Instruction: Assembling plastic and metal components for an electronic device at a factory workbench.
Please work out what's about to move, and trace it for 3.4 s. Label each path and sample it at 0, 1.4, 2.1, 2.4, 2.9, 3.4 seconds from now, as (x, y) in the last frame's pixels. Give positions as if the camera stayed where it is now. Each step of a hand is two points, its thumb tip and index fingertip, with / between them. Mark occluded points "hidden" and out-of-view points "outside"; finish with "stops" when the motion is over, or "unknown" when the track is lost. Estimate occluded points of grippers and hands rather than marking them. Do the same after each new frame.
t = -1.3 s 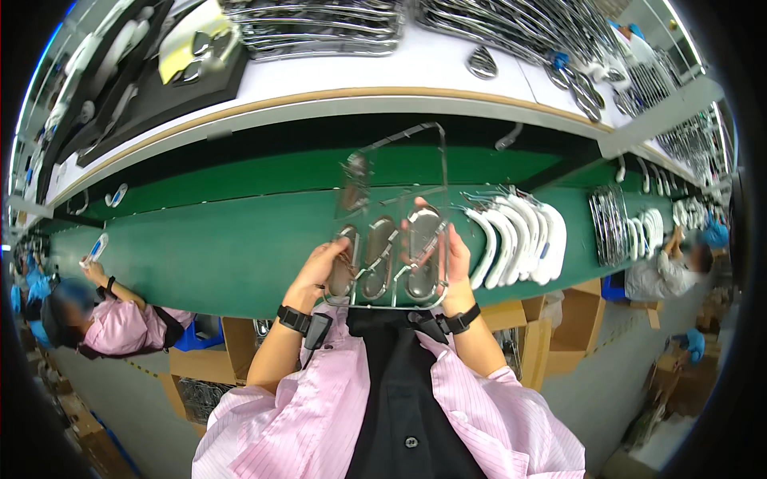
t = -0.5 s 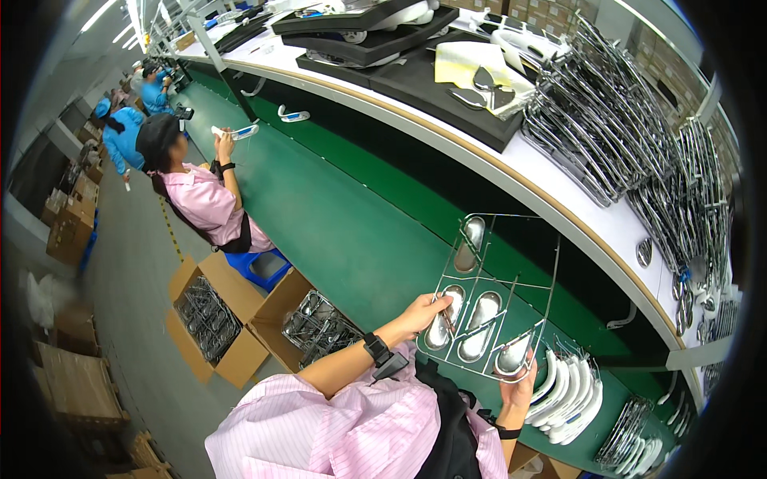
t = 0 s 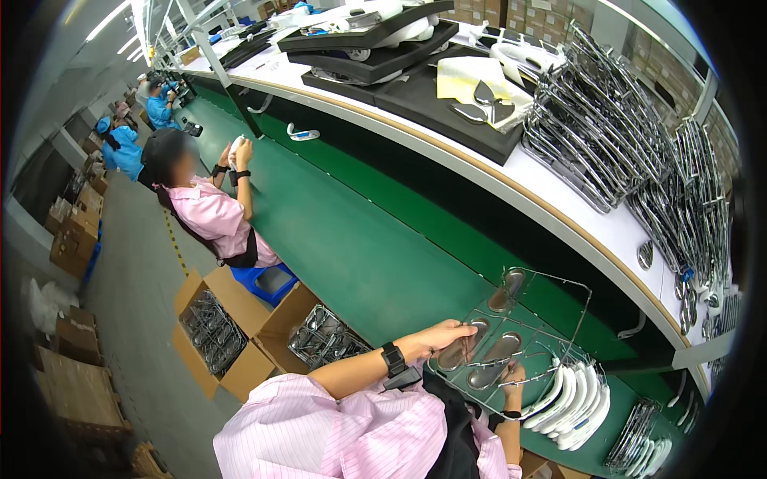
chrome wire rack: (513, 335) (505, 315) (481, 324) (454, 303) (436, 300) (350, 261)
chrome teardrop cover: (513, 374) hidden hidden (488, 368) (484, 372) (482, 383)
left hand: (476, 329)/(472, 345) (466, 314)/(467, 326) (444, 319)/(443, 337) (420, 299)/(419, 308) (406, 295)/(405, 302) (336, 261)/(328, 256)
right hand: (503, 367)/(505, 363) (491, 375)/(505, 344) (491, 359)/(494, 354) (488, 373)/(498, 366) (490, 385)/(494, 381) (485, 439)/(487, 438)

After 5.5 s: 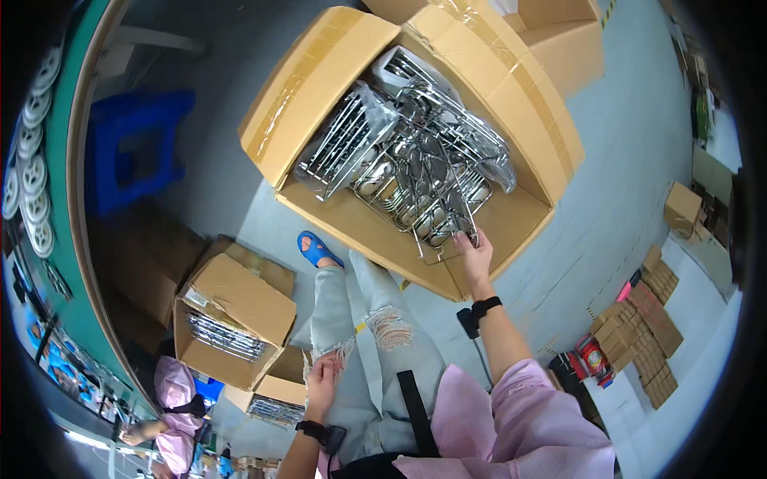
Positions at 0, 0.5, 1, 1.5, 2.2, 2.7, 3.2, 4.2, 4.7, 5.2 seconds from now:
stack of chrome wire racks: (439, 195) (429, 165) (431, 134) (421, 179) (409, 297) (359, 283) (347, 270) (356, 266) (354, 266) (324, 276)
left hand: (332, 362)/(337, 359) (337, 361)/(344, 359) (339, 360)/(347, 358) (341, 341)/(347, 339) (370, 301)/(374, 297) (311, 322)/(308, 296) (309, 311)/(303, 285) (314, 289)/(313, 272) (302, 292)/(305, 274) (273, 308)/(268, 287)
right hand: (461, 232)/(464, 225) (451, 191)/(459, 182) (443, 134)/(456, 100) (454, 215)/(455, 199) (402, 377)/(399, 368) (436, 215)/(443, 215) (453, 192)/(438, 194) (440, 275)/(425, 285) (394, 283)/(403, 276) (441, 212)/(450, 205)

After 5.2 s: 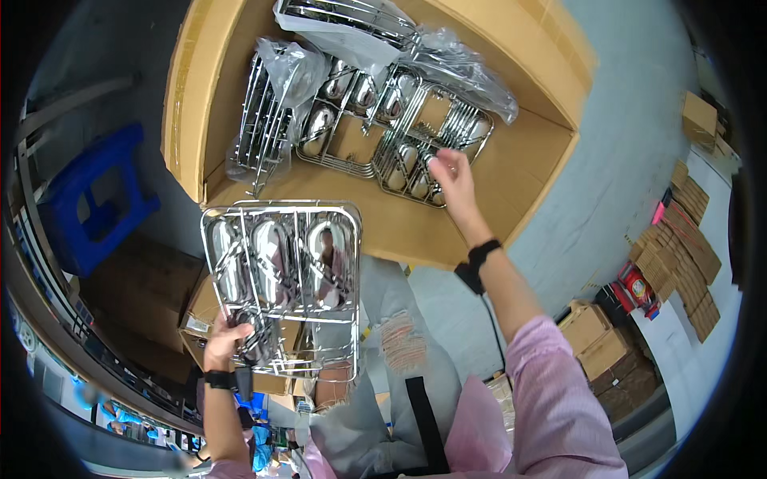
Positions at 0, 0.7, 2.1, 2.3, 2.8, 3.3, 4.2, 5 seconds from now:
stack of chrome wire racks: (285, 287) (288, 293) (294, 286) (296, 288) (298, 282) (296, 269) (334, 247) (336, 258)
bundle of nested chrome wire racks: (434, 144) (434, 136) (437, 141) (437, 144) (465, 152) (528, 212) hidden hidden
left hand: (253, 328)/(247, 302) (252, 336)/(249, 318) (257, 331)/(258, 309) (260, 329)/(257, 300) (260, 322)/(262, 300) (258, 303)/(256, 284) (264, 264)/(289, 241) (304, 270)/(291, 248)
right hand: (428, 166)/(441, 154) (434, 81)/(414, 81) (452, 111)/(429, 107) (474, 129)/(435, 113) (554, 183)/(492, 147) (631, 321)/(575, 254) (201, 285)/(232, 255) (244, 358)/(260, 299)

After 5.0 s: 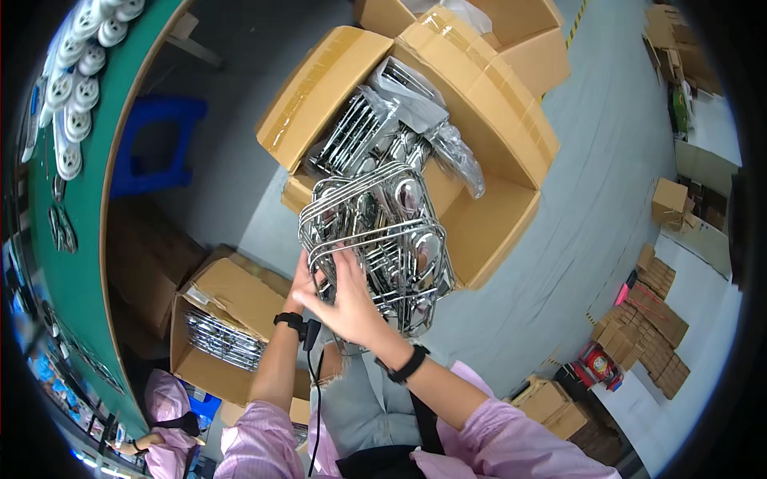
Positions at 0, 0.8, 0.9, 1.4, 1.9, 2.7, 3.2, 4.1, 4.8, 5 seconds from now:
stack of chrome wire racks: (375, 249) (369, 256) (369, 255) (374, 250) (382, 258) (383, 276) (359, 259) (363, 245) (364, 265) (376, 275)
left hand: (326, 269)/(316, 251) (321, 270)/(308, 252) (324, 270)/(312, 251) (328, 269)/(318, 251) (329, 272)/(312, 249) (307, 263)/(323, 259) (288, 274)/(310, 277) (303, 289)/(321, 293) (254, 314)/(282, 300) (239, 272)/(278, 247)
right hand: (302, 295)/(334, 247) (400, 290)/(428, 275) (392, 303)/(414, 284) (413, 261)/(433, 232) (432, 257)/(439, 227) (443, 262)/(433, 275) (425, 280)/(421, 246) (421, 273)/(418, 249) (467, 331)/(453, 267) (501, 371)/(480, 288)

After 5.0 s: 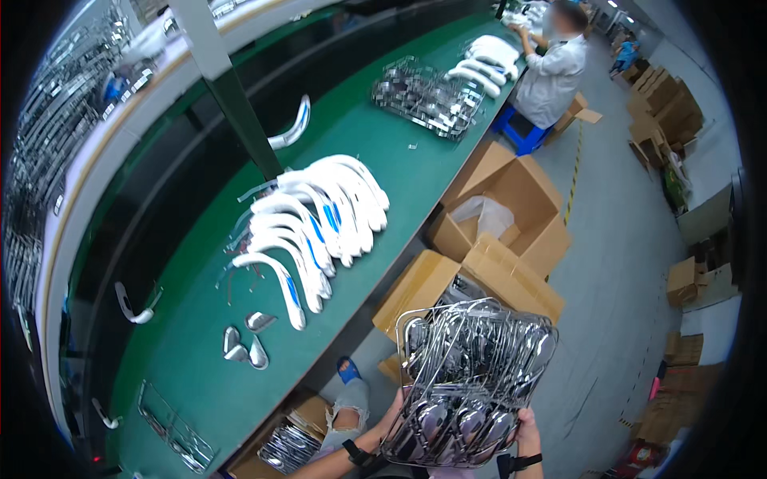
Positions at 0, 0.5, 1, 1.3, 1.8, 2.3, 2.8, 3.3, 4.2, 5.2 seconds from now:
stack of chrome wire racks: (470, 383) (484, 238) (395, 136) (383, 154) (382, 135) (394, 104) (394, 108) (389, 113) stops
white curved plastic piece with blue strip: (295, 127) (295, 127) (295, 127) (295, 127) (295, 127) (338, 109) (335, 90) (341, 79) (195, 227) (205, 276)
left hand: (416, 386)/(425, 379) (388, 258)/(429, 260) (371, 192)/(395, 193) (367, 237)/(388, 237) (357, 182)/(367, 188) (314, 124)/(312, 110) (321, 94)/(313, 97) (310, 114)/(310, 104) (203, 268)/(195, 249) (188, 254)/(195, 254)
right hand: (522, 410)/(509, 389) (576, 251)/(549, 243) (448, 96)/(441, 107) (424, 100)/(421, 113) (428, 96)/(414, 92) (437, 92)/(416, 74) (428, 93)/(425, 84) (403, 77)/(385, 27) (301, 262)/(305, 243) (255, 298)/(259, 251)

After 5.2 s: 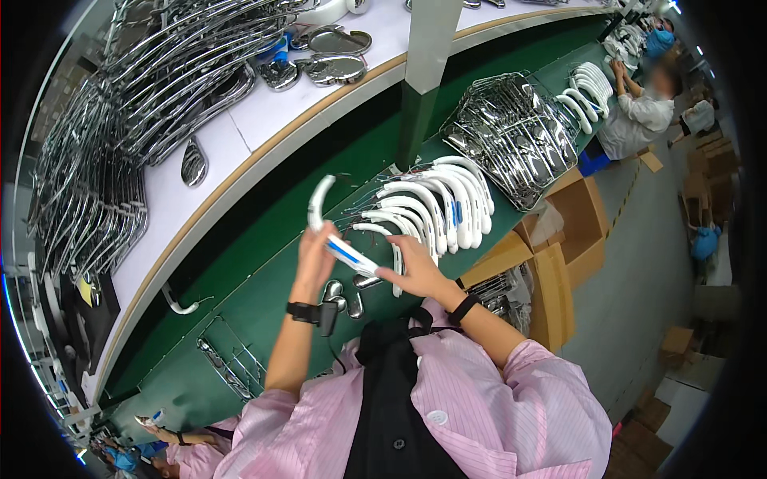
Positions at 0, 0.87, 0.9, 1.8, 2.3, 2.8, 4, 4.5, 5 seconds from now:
stack of chrome wire racks: (513, 138) (520, 130) (520, 131) (515, 132) (519, 133) (515, 129) (502, 150) stops
white curved plastic piece with blue strip: (336, 243) (418, 238) (417, 238) (423, 230) stops
chrome wire rack with four oval covers: hidden (532, 116) (532, 116) (527, 117) (535, 117) (603, 121) (322, 309) (294, 307) (270, 303)
left hand: (325, 223)/(329, 223) (421, 219)/(399, 205) (421, 219)/(399, 205) (418, 233)/(412, 220) (518, 186)/(523, 155) (523, 181)/(527, 154) (289, 331)/(308, 327) (271, 334)/(279, 331) (263, 326)/(272, 323)
right hand: (385, 272)/(396, 235) (510, 153)/(531, 136) (508, 150)/(530, 133) (527, 160)/(536, 135) (527, 163)/(538, 138) (614, 135)/(612, 115) (356, 266)/(335, 286) (334, 269)/(342, 271) (329, 310)/(315, 300)

